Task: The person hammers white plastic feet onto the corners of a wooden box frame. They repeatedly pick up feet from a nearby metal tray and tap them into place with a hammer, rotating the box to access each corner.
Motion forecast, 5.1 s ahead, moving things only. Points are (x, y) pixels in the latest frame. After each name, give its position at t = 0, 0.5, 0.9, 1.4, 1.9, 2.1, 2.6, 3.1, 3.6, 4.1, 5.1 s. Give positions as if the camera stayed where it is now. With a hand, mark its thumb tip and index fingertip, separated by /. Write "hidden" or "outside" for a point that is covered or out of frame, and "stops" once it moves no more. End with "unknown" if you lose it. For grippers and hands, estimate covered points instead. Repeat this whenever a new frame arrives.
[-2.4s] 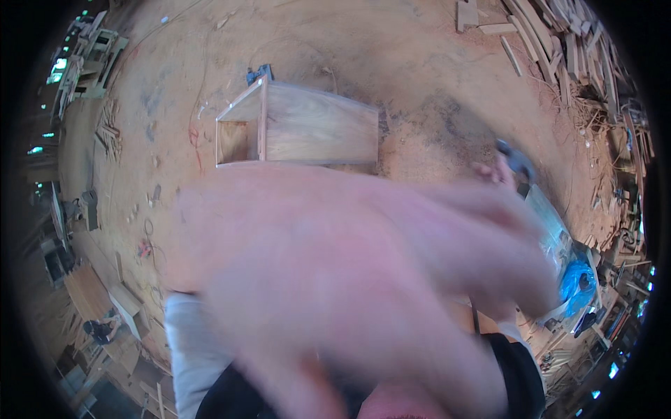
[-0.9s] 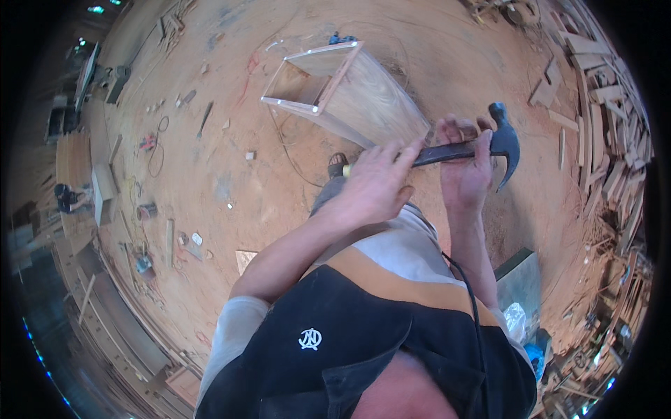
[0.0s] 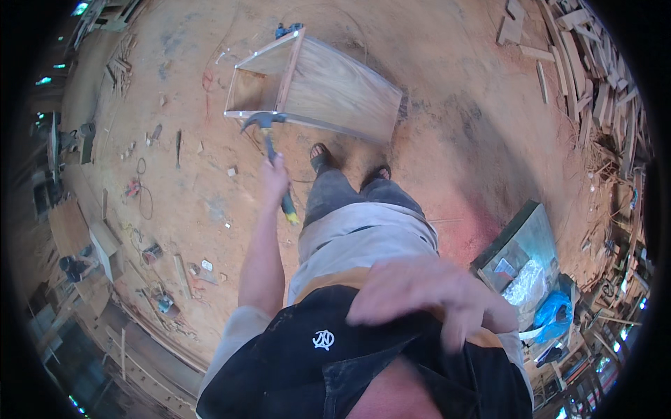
claw hammer with black and yellow handle: (273, 157) (250, 135) (260, 135) (241, 110) (239, 97) (212, 89) (226, 101) (225, 101) (228, 99) (236, 107) (217, 121)
left hand: (281, 153)/(283, 162) (256, 132)/(256, 142) (262, 132)/(259, 140) (248, 115)/(242, 120) (238, 103)/(239, 102) (214, 97)/(216, 93) (226, 108)/(233, 95) (222, 105)/(234, 96) (226, 103)/(239, 90) (227, 113)/(239, 99) (220, 120)/(220, 122)
right hand: (471, 346)/(384, 310) (481, 225)/(439, 188) (444, 205)/(420, 176) (390, 182)/(392, 166) (290, 135)/(310, 122) (268, 142)/(271, 118) (272, 129)/(269, 115) (275, 132)/(271, 118) (283, 122)/(307, 113) (284, 122)/(306, 110) (296, 79)/(311, 57)

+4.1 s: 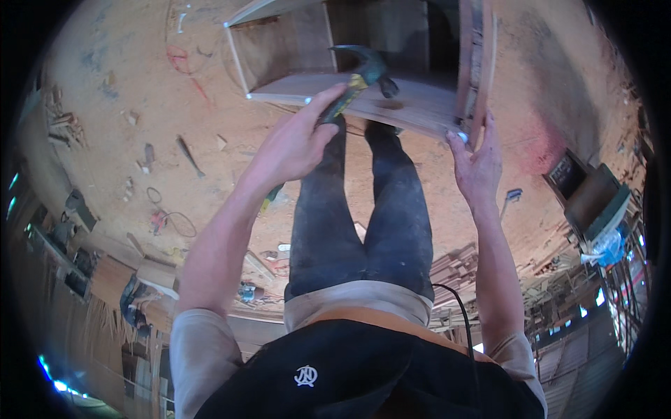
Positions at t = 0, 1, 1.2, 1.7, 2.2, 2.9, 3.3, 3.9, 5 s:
claw hammer with black and yellow handle: (333, 110) (253, 117) (271, 108) (289, 74) (336, 54) (306, 26) (279, 65) (295, 32) (258, 34)
left hand: (322, 129)/(328, 89) (258, 114)/(259, 115) (273, 96)/(276, 101) (296, 57)/(298, 64) (340, 67)/(331, 46) (309, 36)/(306, 19) (266, 53)/(278, 54) (278, 30)/(285, 26) (247, 30)/(251, 26)
right hand: (451, 130)/(482, 108) (487, 66)/(525, 39) outside outside outside outside outside outside outside

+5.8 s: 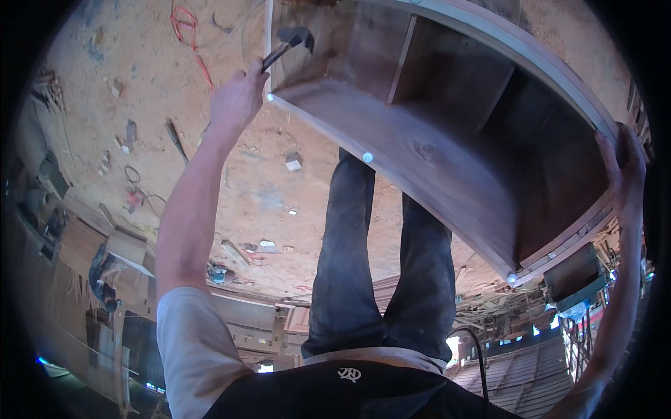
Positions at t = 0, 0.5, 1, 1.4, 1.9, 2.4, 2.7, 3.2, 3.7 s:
claw hammer with black and yellow handle: (260, 69) (258, 61) (257, 85) (264, 85) (268, 67) (257, 35) (267, 33) (259, 49) (264, 125)
left hand: (262, 79)/(254, 65) (262, 66)/(259, 51) (261, 91)/(258, 73) (264, 89)/(261, 73) (267, 69)/(265, 55) (262, 39)/(255, 34) (267, 37)/(259, 34) (262, 52)/(257, 49) (271, 117)/(273, 130)
right hand: (606, 135)/(614, 127) (607, 136)/(616, 129) (609, 135)/(617, 127) (608, 136)/(619, 127) (604, 135)/(615, 125) (603, 133)/(616, 122) (603, 131)/(618, 120) (602, 129)/(615, 117) (597, 124)/(616, 105)

